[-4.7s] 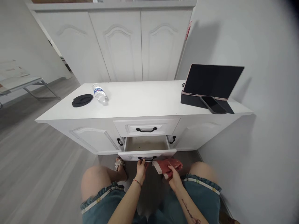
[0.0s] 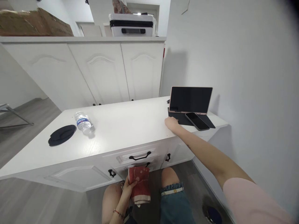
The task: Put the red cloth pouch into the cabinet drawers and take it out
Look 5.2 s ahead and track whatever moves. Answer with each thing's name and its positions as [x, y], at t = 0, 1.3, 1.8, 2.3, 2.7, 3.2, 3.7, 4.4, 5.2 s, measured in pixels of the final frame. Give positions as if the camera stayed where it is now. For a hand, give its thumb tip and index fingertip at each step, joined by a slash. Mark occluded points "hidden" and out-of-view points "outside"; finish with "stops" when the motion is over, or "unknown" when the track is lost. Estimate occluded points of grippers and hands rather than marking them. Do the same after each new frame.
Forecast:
red cloth pouch: [140, 184] [138, 181] [140, 177] [142, 181] [143, 182] [141, 186] [147, 190] [156, 194] [176, 197]
white drawer with black handle: [139, 154] [139, 154] [139, 154] [139, 154] [139, 154] [139, 154] [139, 154] [139, 154] [141, 162]
black smartphone: [197, 121] [207, 120] [208, 120] [206, 120] [201, 120] [198, 120] stops
left hand: [139, 181]/[135, 172] [136, 177]/[134, 172] [138, 175]/[136, 169] [141, 177]/[139, 172] [142, 177]/[139, 173] [141, 180]/[137, 175] [147, 184]/[143, 178] [150, 187]/[148, 180] [139, 166]/[138, 167]
right hand: [168, 125]/[169, 122] [189, 130]/[188, 128] [194, 133]/[190, 127] [188, 129]/[186, 126] [178, 125]/[179, 124] [173, 122]/[174, 122] [172, 120]/[172, 121] [158, 187]/[155, 189] [177, 193]/[176, 194]

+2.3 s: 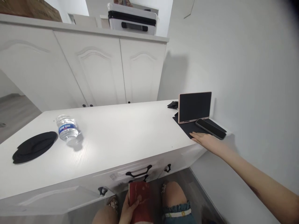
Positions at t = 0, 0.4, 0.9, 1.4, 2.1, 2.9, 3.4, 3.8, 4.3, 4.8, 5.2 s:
red cloth pouch: [141, 202] [142, 204] [139, 210] [147, 215] [158, 221] outside [210, 222] [178, 211] [137, 197] [125, 212] [120, 193]
white drawer with black handle: [138, 170] [138, 170] [138, 170] [138, 170] [138, 170] [141, 181] [144, 196] [146, 209] outside stops
black smartphone: [211, 129] [207, 129] [203, 128] stops
left hand: [139, 197]/[136, 189] [141, 198]/[136, 190] [139, 202]/[133, 193] [147, 207]/[142, 197] [152, 212]/[148, 201] [139, 186]/[138, 188] [141, 214]/[141, 212] outside outside outside outside
right hand: [194, 139]/[190, 134] [182, 133]/[182, 132] [176, 129]/[177, 130] [175, 127]/[174, 128] [161, 211]/[157, 212] [185, 220]/[183, 220] [220, 215]/[206, 204] unknown

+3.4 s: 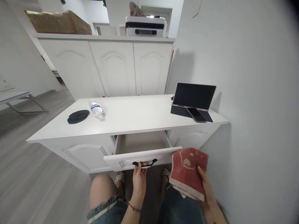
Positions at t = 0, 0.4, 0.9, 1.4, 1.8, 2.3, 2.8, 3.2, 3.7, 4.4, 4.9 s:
red cloth pouch: [188, 172] [165, 161] [138, 148] [130, 164] [128, 154] [133, 139] [146, 138] [151, 144] [153, 156] [135, 163] [134, 150]
white drawer with black handle: [143, 154] [144, 161] [144, 170] stops
left hand: [140, 162]/[140, 163] [142, 173]/[142, 173] [143, 186]/[144, 186] [143, 186]/[143, 189] [143, 187]/[144, 189] [143, 186]/[144, 191] [143, 187]/[144, 188] [143, 187]/[144, 188] [143, 187]/[143, 189] [143, 185]/[144, 188] [143, 184]/[144, 186]

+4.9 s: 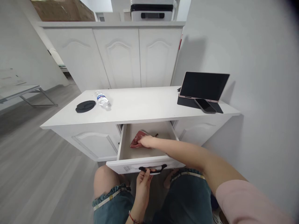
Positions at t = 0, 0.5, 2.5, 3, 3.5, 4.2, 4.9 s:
red cloth pouch: [140, 139] [149, 134] [128, 152] [133, 155] [158, 157] [174, 147] [164, 145]
white drawer with black handle: [150, 156] [150, 151] hidden [150, 142] stops
left hand: [149, 169]/[150, 172] [148, 161]/[148, 164] unknown
right hand: [143, 146]/[140, 146] [152, 130]/[152, 130] [130, 162]/[129, 149] [133, 165]/[124, 160] [158, 161]/[152, 158] [172, 155]/[164, 148] [165, 154]/[156, 148]

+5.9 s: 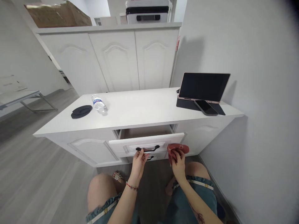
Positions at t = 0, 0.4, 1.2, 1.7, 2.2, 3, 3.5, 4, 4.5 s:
red cloth pouch: [177, 152] [168, 153] [153, 187] [155, 186] [156, 186] [158, 187] [162, 189] [175, 176] [171, 155]
white drawer with black handle: [150, 157] [150, 157] [150, 157] [150, 157] [151, 147] [149, 151] [150, 155] [148, 162] [146, 166]
white drawer with black handle: [147, 144] [146, 139] [146, 135] stops
left hand: [144, 149]/[142, 151] [143, 143]/[142, 146] [142, 137]/[141, 139] [142, 150]/[141, 153] [146, 159]/[147, 151] [144, 157]/[146, 158] [147, 161]/[147, 164] [148, 171]/[148, 173] [148, 179]/[148, 183]
right hand: [173, 156]/[171, 151] [167, 156]/[166, 153] [156, 189]/[155, 190] unknown

